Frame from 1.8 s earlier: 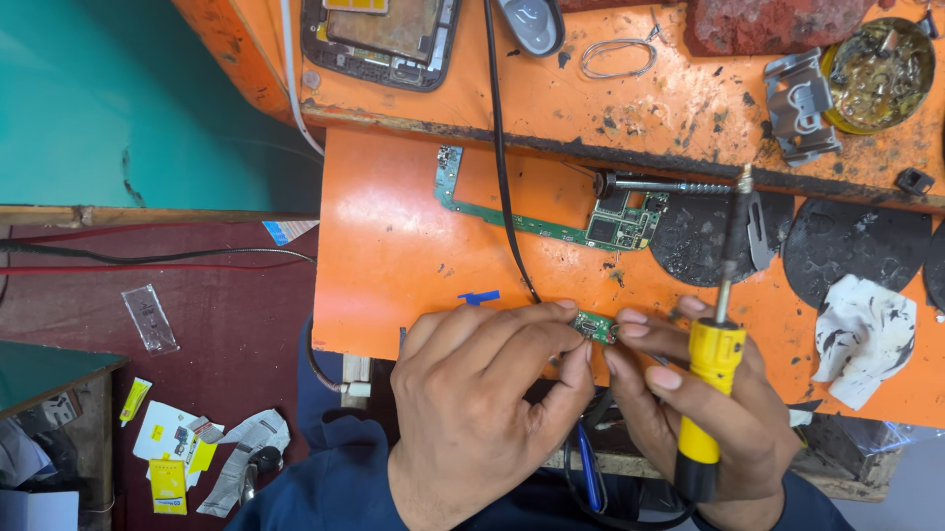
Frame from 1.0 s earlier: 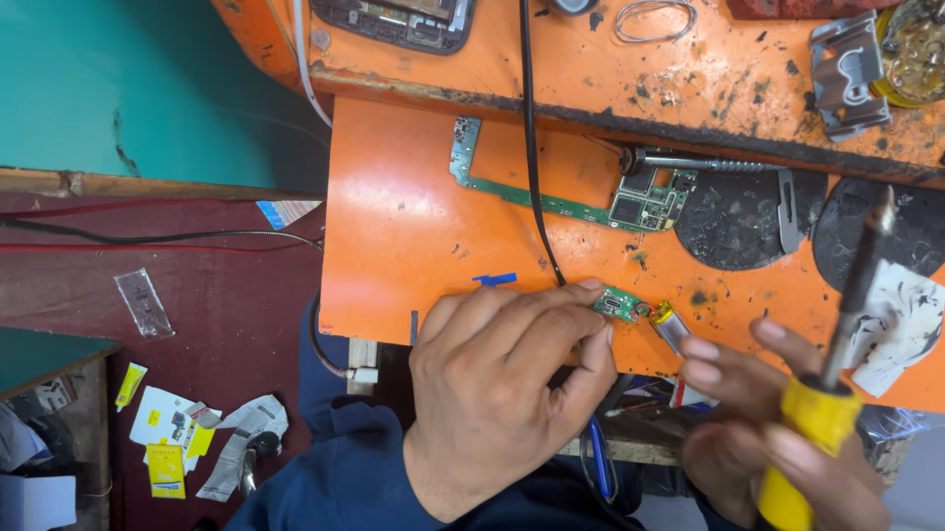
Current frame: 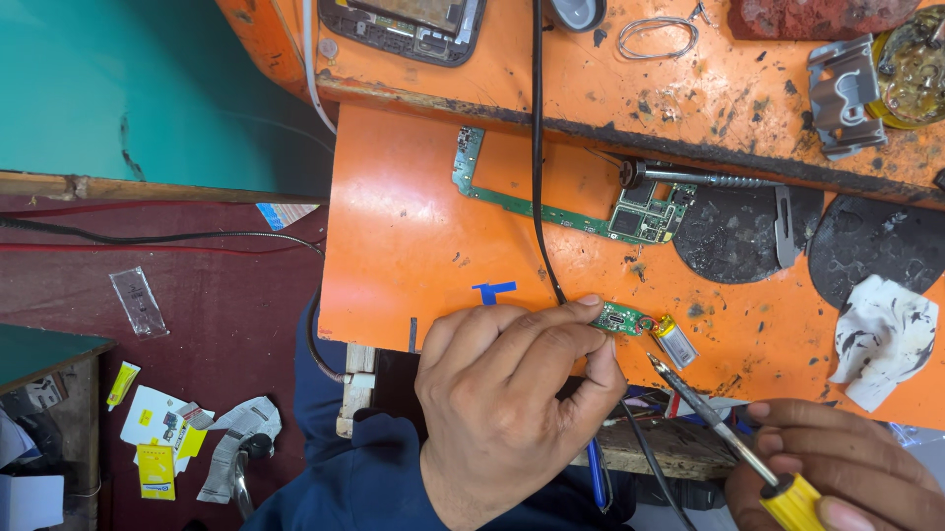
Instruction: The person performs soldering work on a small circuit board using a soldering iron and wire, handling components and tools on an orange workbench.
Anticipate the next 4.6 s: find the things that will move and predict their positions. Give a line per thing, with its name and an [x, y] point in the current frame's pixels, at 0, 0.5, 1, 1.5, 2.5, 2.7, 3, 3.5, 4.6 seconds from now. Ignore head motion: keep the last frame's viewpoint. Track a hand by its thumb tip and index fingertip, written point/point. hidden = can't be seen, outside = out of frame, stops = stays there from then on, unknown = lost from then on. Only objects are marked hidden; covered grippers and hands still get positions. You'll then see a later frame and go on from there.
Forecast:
yellow-handled soldering iron: [783, 493] [768, 456] [748, 441] [739, 437] [752, 461] [745, 456] stops
right hand: [817, 479]/[787, 452] [732, 431]/[794, 431] [714, 456]/[784, 433] [724, 465]/[774, 425] [733, 440]/[789, 452] [724, 444]/[780, 450] [714, 444]/[778, 445] [722, 444]/[778, 443] [715, 428]/[762, 445]

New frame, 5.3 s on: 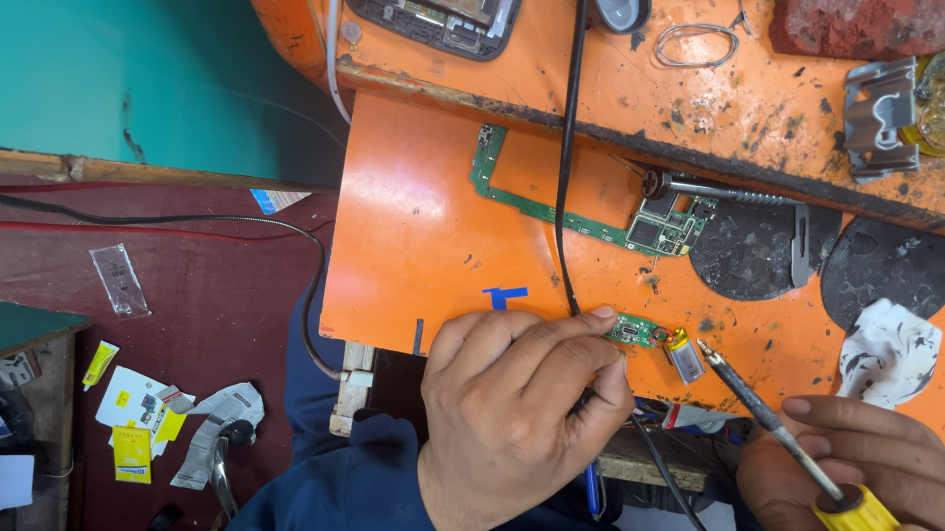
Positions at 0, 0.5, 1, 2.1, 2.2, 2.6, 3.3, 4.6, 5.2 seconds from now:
yellow-handled soldering iron: [843, 501] [809, 512] [776, 475] [765, 364] [769, 362] [771, 359] [765, 360] [821, 468] [814, 509]
small green circuit board with attached battery: [639, 332] [654, 337] [672, 343] [651, 335] [651, 333] [653, 332] [651, 333] [651, 336] [643, 336]
left hand: [618, 356]/[601, 358] [630, 358]/[615, 358] [640, 362]/[628, 366] [624, 357]/[626, 341] [625, 356]/[623, 342] [631, 347]/[621, 335] [631, 352]/[621, 344] [629, 359]/[620, 355] [619, 354]/[608, 357]
right hand: [812, 480]/[825, 459] [755, 497]/[768, 472] [723, 441]/[764, 455] [652, 367]/[743, 375] [655, 360]/[744, 372] [666, 352]/[748, 361] [657, 357]/[743, 367] [771, 470]/[747, 412] [776, 474]/[806, 468]

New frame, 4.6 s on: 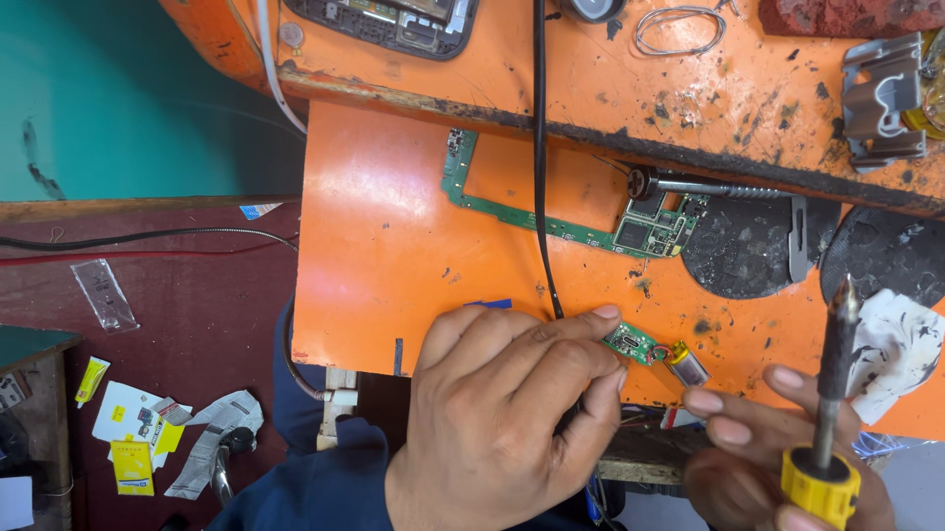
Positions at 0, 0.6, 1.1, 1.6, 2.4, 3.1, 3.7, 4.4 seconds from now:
yellow-handled soldering iron: [821, 472] [814, 504] [728, 510] [752, 519] [738, 516] [736, 515] [736, 512] [751, 523]
right hand: [768, 475]/[743, 413] [775, 468]/[805, 463] [748, 471]/[756, 474] [727, 452]/[762, 486] [721, 456]/[744, 489] [737, 456]/[754, 498] [741, 477]/[741, 488] [741, 469]/[747, 470]

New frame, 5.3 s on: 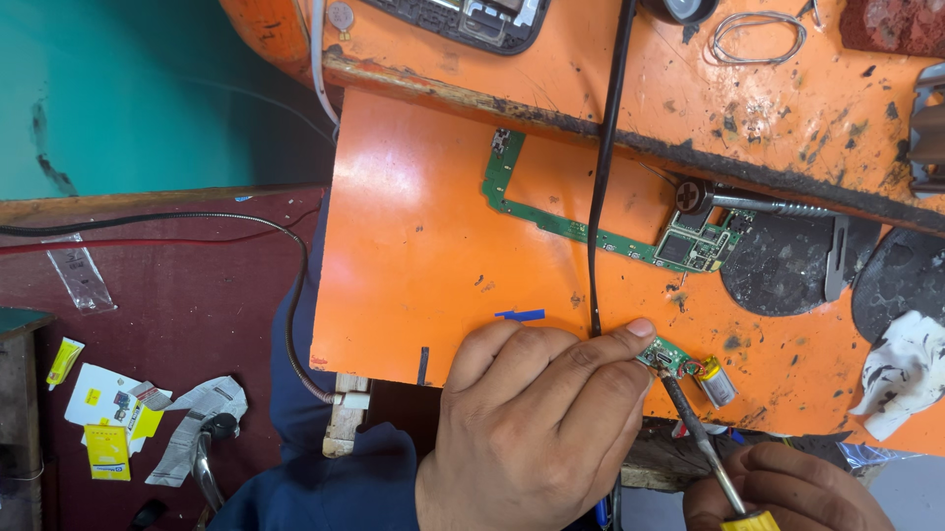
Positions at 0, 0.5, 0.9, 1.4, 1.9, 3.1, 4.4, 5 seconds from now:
yellow-handled soldering iron: [746, 519] [757, 518] [760, 524] [785, 519] [806, 523] [822, 487] [830, 521] [763, 522]
left hand: [639, 383]/[633, 370] [641, 381]/[634, 372] [636, 389]/[630, 378] [635, 388]/[629, 377] [643, 387]/[636, 376] [649, 421]/[651, 394] [644, 391]/[627, 388] [646, 384]/[630, 382]
right hand: [744, 461]/[752, 490] [756, 469]/[760, 488] [732, 469]/[756, 486] [757, 477]/[768, 481] [769, 498]/[783, 474] [671, 426]/[754, 395] [790, 510]/[795, 490] [744, 479]/[746, 494]

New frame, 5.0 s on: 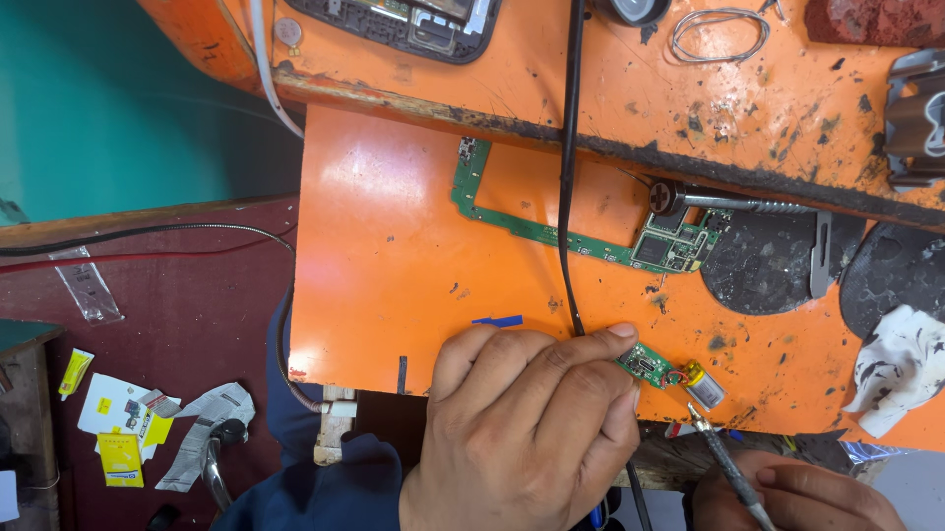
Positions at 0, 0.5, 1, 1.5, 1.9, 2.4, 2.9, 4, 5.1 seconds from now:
yellow-handled soldering iron: [763, 519] [745, 519] [742, 517] [744, 517] [741, 517] [740, 517] [733, 517] [735, 522] [757, 524]
right hand: [744, 476]/[745, 491] [746, 480]/[749, 497] [739, 476]/[738, 489] [748, 468]/[754, 498] [745, 467]/[746, 504] [737, 466]/[733, 491] [730, 470]/[722, 499] [747, 481]/[746, 502] [749, 494]/[748, 486]

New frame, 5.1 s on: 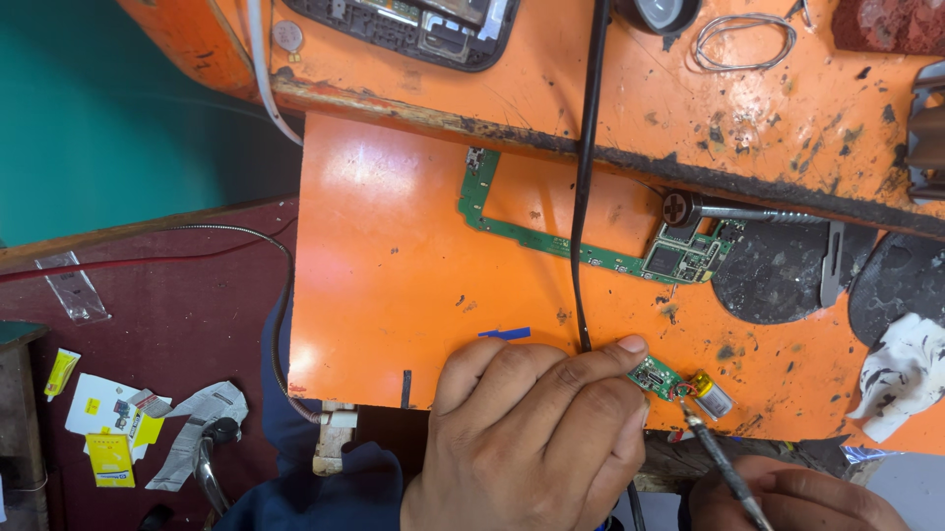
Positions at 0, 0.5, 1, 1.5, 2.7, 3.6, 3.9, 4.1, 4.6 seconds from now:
yellow-handled soldering iron: [760, 519] [809, 476] [834, 464] [836, 513] [856, 523] [774, 519] [759, 520] [753, 522] [750, 523]
left hand: [632, 405]/[616, 401] [635, 417]/[627, 400] [647, 406]/[639, 388] [650, 415]/[635, 394] [635, 396]/[628, 390] stops
right hand: [752, 489]/[751, 482] [654, 433]/[768, 463] [689, 412]/[763, 408] [690, 431]/[712, 417] [777, 483]/[777, 512] [780, 483]/[796, 503] [775, 494]/[793, 514] [776, 485]/[781, 498] [787, 474]/[783, 484]

